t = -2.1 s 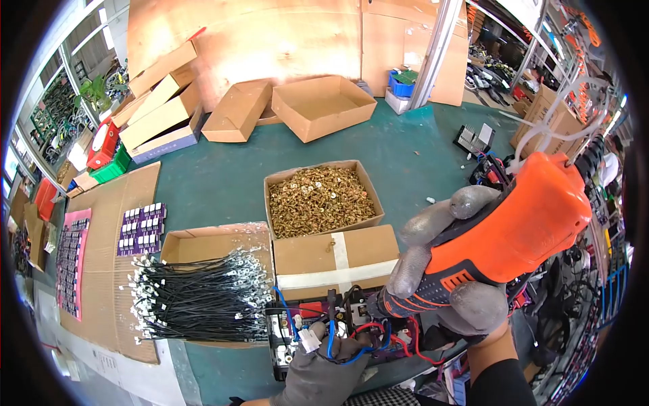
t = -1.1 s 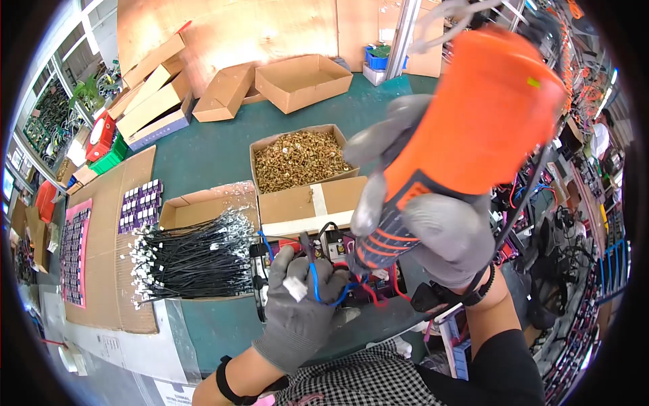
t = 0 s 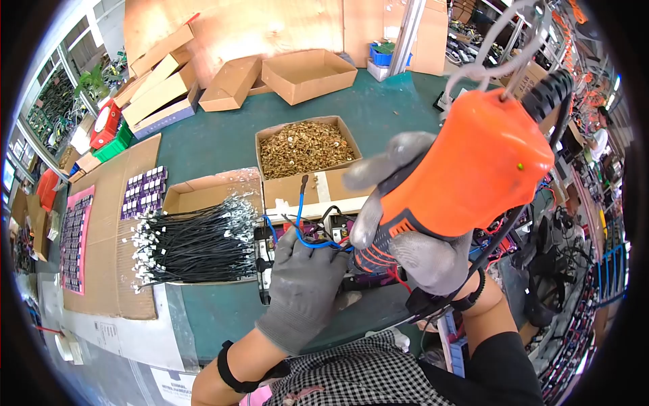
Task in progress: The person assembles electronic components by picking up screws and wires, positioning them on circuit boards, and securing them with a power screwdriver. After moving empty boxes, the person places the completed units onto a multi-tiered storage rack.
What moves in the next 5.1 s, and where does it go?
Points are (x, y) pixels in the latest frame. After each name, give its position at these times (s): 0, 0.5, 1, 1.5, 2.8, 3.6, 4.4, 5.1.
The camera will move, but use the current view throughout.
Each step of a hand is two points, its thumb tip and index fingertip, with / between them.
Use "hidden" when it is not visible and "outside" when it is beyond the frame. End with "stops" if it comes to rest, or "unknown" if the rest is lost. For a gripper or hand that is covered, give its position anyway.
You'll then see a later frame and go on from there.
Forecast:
orange power screwdriver: (456, 188) (476, 195) (458, 199) (463, 191) (413, 138) (400, 134) (352, 120) (347, 116)
left hand: (353, 290)/(344, 251) (281, 316)/(267, 267) (266, 314)/(271, 272) (266, 315)/(269, 271) (273, 316)/(269, 272) (274, 315)/(270, 273) (267, 312)/(267, 269) (266, 311)/(266, 269)
right hand: (374, 241)/(388, 146) (419, 249)/(398, 125) (374, 239)/(376, 137) (369, 213)/(370, 127) (291, 168)/(319, 90) (312, 174)/(316, 104) (229, 178)/(230, 130) (224, 182)/(221, 138)

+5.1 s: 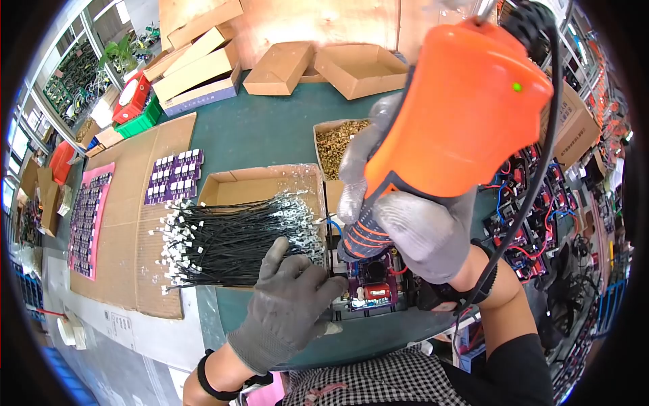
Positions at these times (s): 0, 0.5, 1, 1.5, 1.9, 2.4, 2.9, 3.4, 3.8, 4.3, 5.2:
orange power screwdriver: (446, 132) (507, 188) (495, 201) (468, 150) (540, 151) (463, 138) (463, 138) (463, 138) (463, 138) hidden hidden
black electronic unit with wires: (393, 279) (393, 279) (393, 279) (393, 279) (407, 293) (399, 268) (405, 340) (489, 399) hidden hidden hidden
black electronic unit with wires: hidden hidden hidden hidden (519, 239) (519, 239) (519, 239) (519, 239) (527, 242) (524, 245) (570, 263)
left hand: (330, 327)/(340, 285) (332, 325)/(336, 289) (332, 323)/(334, 287) (332, 323)/(341, 287) (362, 344)/(326, 279) (349, 290)/(351, 221) (373, 357)/(394, 312) unknown
right hand: (367, 207)/(369, 148) (404, 297)/(410, 153) (402, 307)/(397, 164) (469, 317)/(473, 179) (575, 211)/(575, 175) (435, 277)/(427, 205) (431, 352)/(402, 291) outside/(504, 387) unknown

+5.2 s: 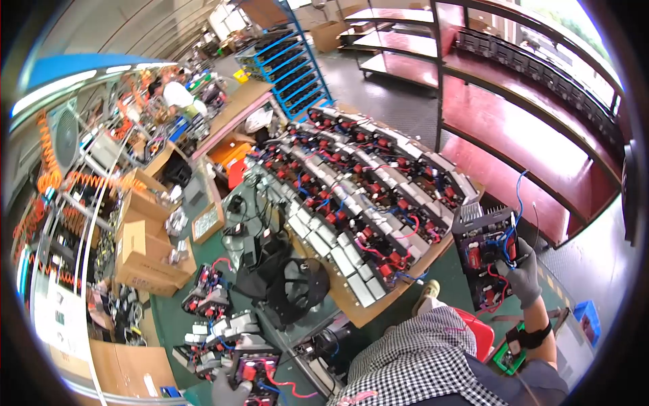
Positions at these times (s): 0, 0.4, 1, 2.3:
black electronic unit with wires: (487, 256) (566, 171) (585, 104) (512, 54)
black electronic unit with wires: (253, 378) (351, 186) (494, 62) hidden
left hand: (243, 384)/(232, 370) (353, 199)/(335, 166) (494, 48)/(494, 53) (471, 48)/(461, 49)
right hand: (498, 265)/(500, 246) (556, 204)/(560, 185) (586, 145)/(588, 129) (510, 62)/(500, 54)

